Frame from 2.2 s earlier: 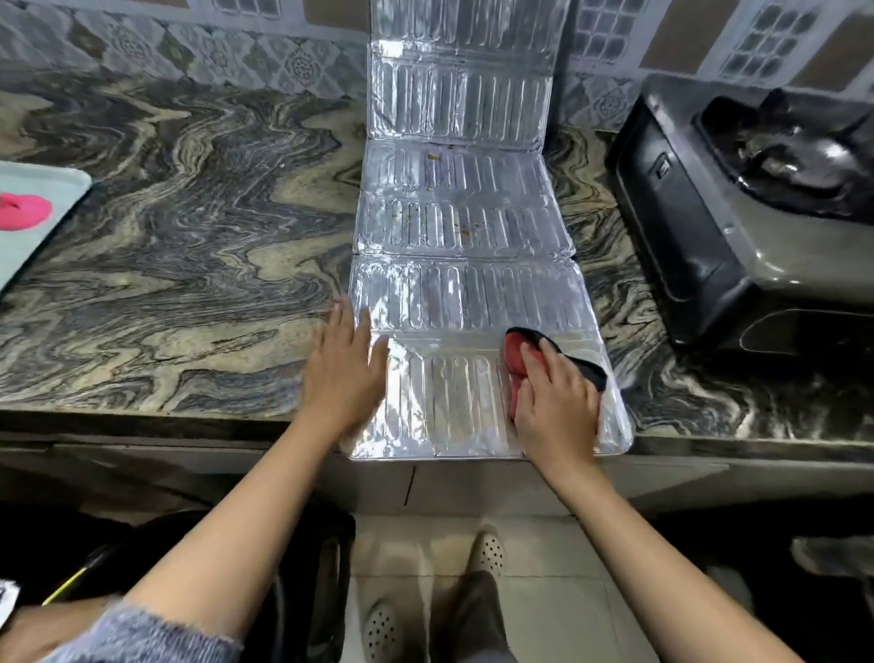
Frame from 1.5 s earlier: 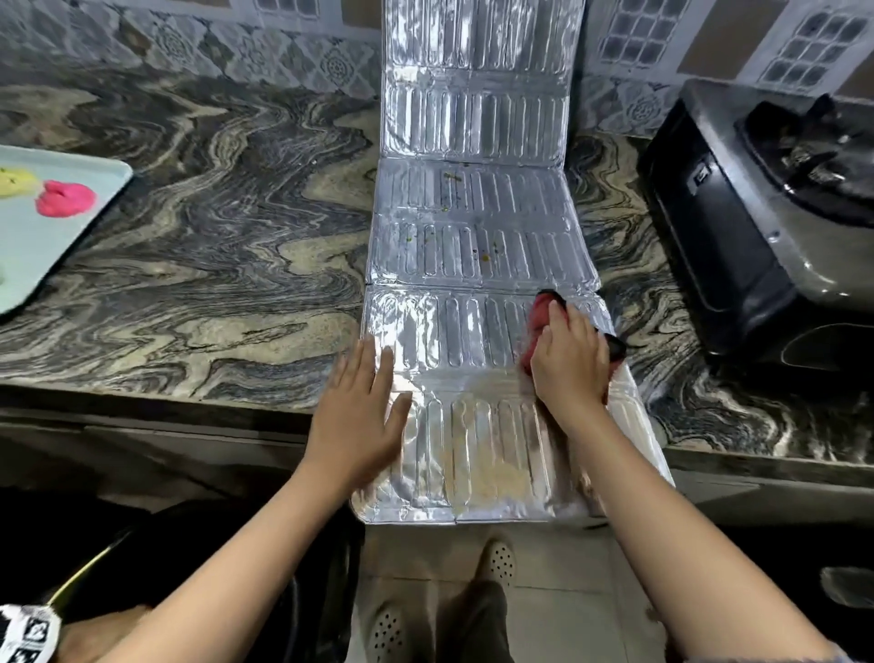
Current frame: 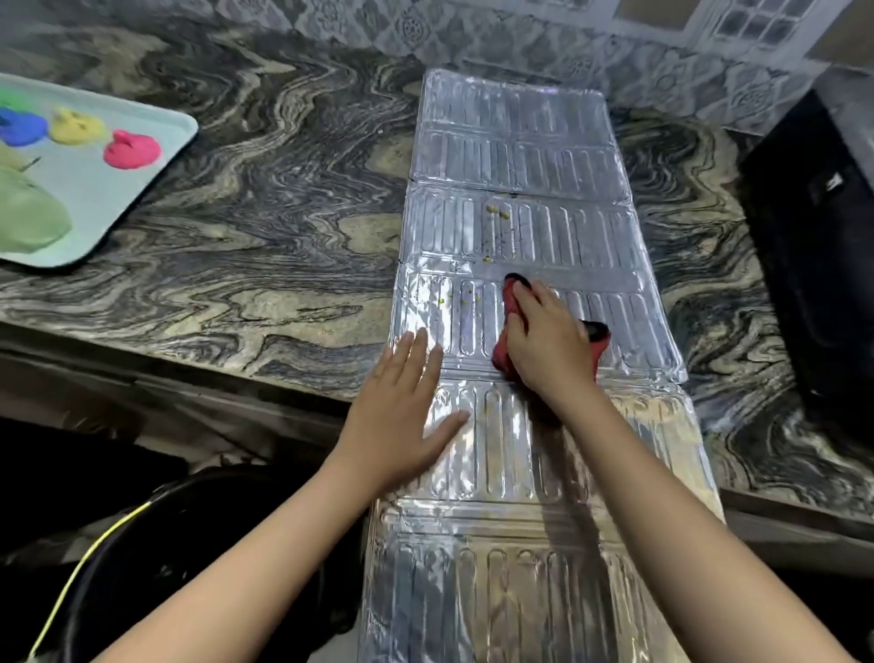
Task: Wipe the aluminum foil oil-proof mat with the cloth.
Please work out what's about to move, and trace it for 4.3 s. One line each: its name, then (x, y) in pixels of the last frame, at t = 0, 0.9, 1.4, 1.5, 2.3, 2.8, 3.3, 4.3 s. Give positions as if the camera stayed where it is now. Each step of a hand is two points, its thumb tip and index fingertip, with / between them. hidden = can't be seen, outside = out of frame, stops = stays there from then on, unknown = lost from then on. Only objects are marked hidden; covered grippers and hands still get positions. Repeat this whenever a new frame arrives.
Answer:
ribbed aluminum foil oil-proof mat: (530, 278) (518, 293) (516, 300) (515, 297) (532, 303) (541, 302) (539, 337) (533, 342)
red cloth with black trim: (539, 332) (462, 336) (425, 297) (426, 293) (435, 251) (443, 253) (528, 275) (593, 347)
left hand: (466, 409)/(436, 335) (417, 391)/(379, 348) (412, 411)/(374, 365) (404, 405)/(377, 360) (418, 393)/(386, 349) (444, 346)/(406, 297) (446, 377)/(408, 334) (424, 370)/(384, 314)
right hand: (516, 311)/(518, 277) (434, 316)/(434, 281) (393, 285)/(383, 260) (395, 282)/(383, 257) (408, 236)/(399, 217) (417, 237)/(405, 216) (515, 254)/(505, 230) (570, 318)/(585, 292)

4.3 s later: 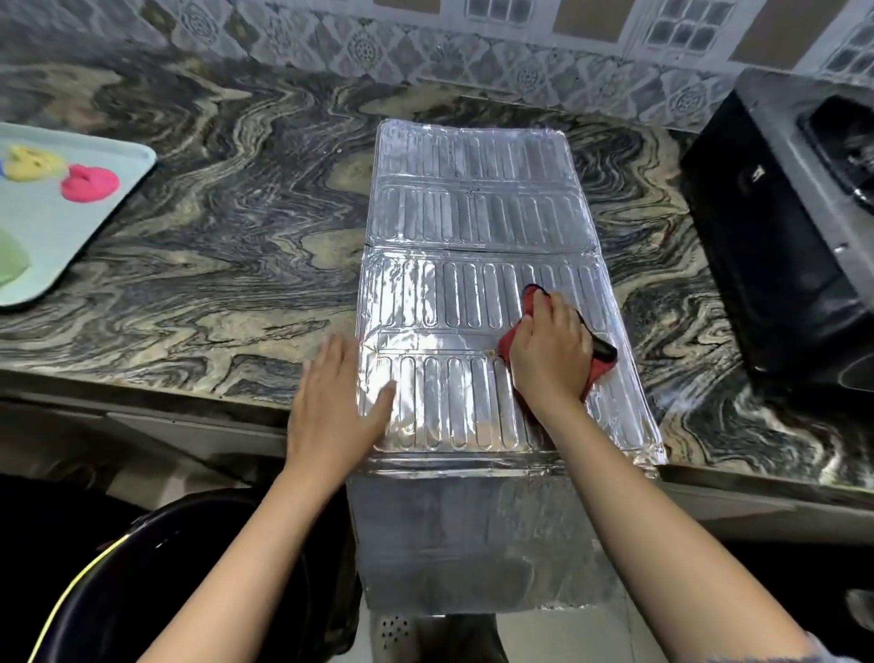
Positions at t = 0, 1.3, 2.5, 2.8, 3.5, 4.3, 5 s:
ribbed aluminum foil oil-proof mat: (492, 342) (495, 340) (490, 342) (490, 345) (490, 362) (502, 397) (497, 406)
red cloth with black trim: (553, 342) (592, 376) (561, 235) (512, 234) (411, 231) (410, 217) (426, 196)
left hand: (391, 377)/(349, 326) (361, 378)/(350, 331) (399, 257)/(361, 225) (400, 257)/(361, 225) (405, 276)/(364, 242) (405, 326)/(361, 285) (396, 281)/(359, 244)
right hand: (529, 316)/(542, 290) (562, 363)/(549, 334) (545, 211)/(545, 195) (493, 214)/(492, 195) (382, 222)/(367, 200) (383, 203)/(369, 184) (402, 182)/(389, 163)

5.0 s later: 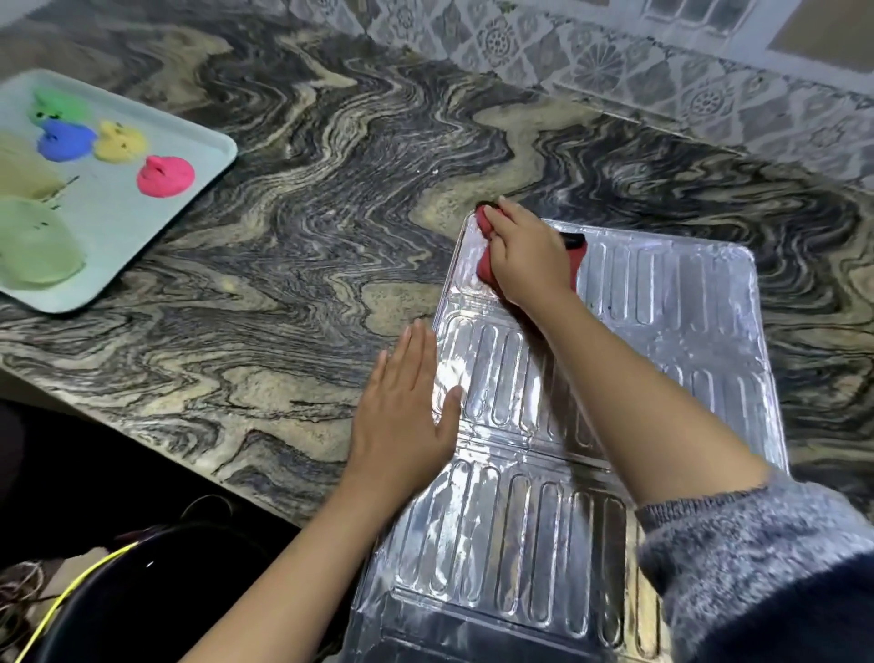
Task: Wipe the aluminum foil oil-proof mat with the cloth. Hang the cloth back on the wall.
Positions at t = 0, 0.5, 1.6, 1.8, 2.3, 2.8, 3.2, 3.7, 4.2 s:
ribbed aluminum foil oil-proof mat: (546, 622) (571, 631) (541, 577) (539, 576) (539, 586) (538, 585) (541, 574) (532, 546) (562, 630)
red cloth with black trim: (526, 253) (701, 316) (534, 290) (535, 286) (501, 330) (610, 388) (718, 420) (739, 435) (796, 384)
left hand: (457, 382)/(424, 320) (457, 383)/(423, 322) (456, 338)/(434, 286) (450, 351)/(439, 306) (434, 387)/(427, 333) (434, 384)/(427, 332) (441, 372)/(434, 319) (448, 350)/(443, 303) (682, 375)/(664, 298)
right hand: (500, 233)/(490, 203) (684, 280)/(688, 253) (502, 271)/(492, 239) (503, 266)/(492, 236) (465, 317)/(456, 278) (574, 376)/(557, 338) (680, 391)/(680, 354) (745, 388)/(740, 356) outside

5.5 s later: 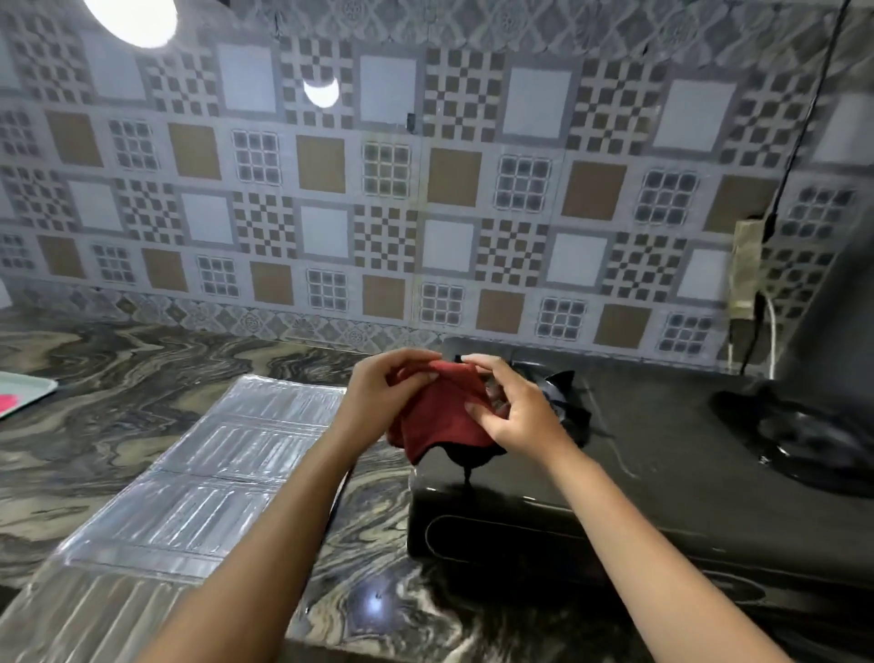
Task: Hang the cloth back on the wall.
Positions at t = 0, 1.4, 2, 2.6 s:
red cloth with black trim: (442, 413) (404, 150) (403, 157) (404, 158)
left hand: (436, 375)/(447, 356) (380, 127)/(387, 117) (393, 137)/(394, 130) (388, 153)/(389, 144)
right hand: (466, 403)/(457, 360) (418, 119)/(414, 112) (419, 139)/(417, 134) (427, 152)/(423, 133)

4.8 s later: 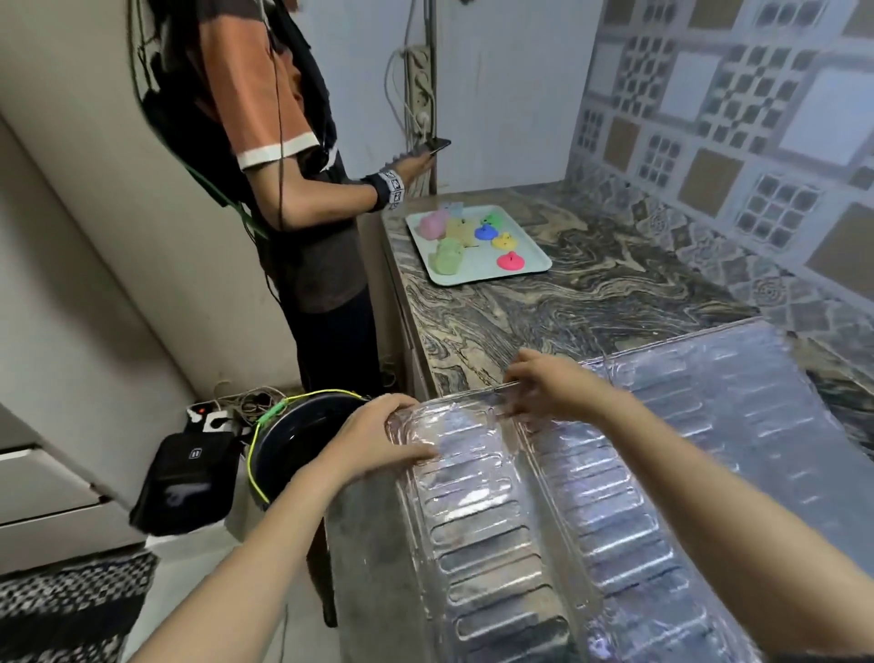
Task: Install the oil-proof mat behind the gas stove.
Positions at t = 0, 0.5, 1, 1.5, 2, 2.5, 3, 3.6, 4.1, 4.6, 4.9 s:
ribbed aluminum foil oil-proof mat: (553, 533) (605, 436) (679, 374) (863, 272) outside outside hidden hidden hidden hidden hidden
left hand: (441, 454)/(426, 410) (469, 360)/(478, 297) (528, 232)/(591, 180) (689, 163)/(733, 132) outside outside unknown
right hand: (504, 412)/(506, 396) (611, 275)/(617, 270) outside outside outside unknown

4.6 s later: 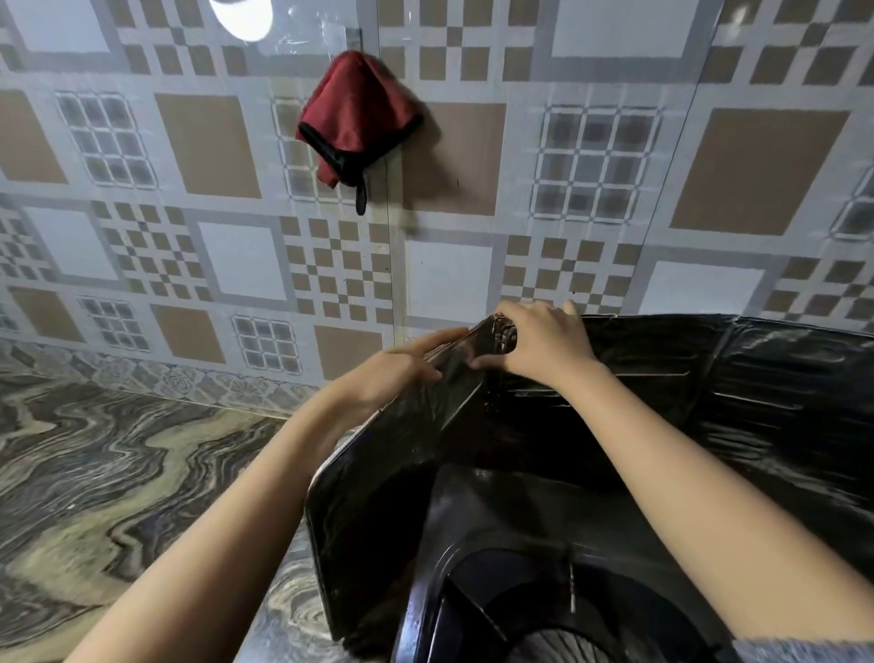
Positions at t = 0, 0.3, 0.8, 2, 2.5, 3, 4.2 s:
ribbed aluminum foil oil-proof mat: (655, 410) (658, 402) (664, 407) (650, 406) (660, 407) (666, 406) (691, 415)
left hand: (435, 376)/(472, 330) (435, 362)/(471, 321) (452, 353)/(478, 311) (445, 344)/(463, 301) (493, 354)/(501, 307) (501, 364)/(514, 345) (445, 364)/(458, 357)
right hand: (467, 361)/(494, 315) (473, 345)/(498, 309) (526, 319)/(547, 307) (575, 331)/(558, 304) (585, 331)/(563, 307) (588, 330)/(562, 308) (611, 330)/(579, 304)

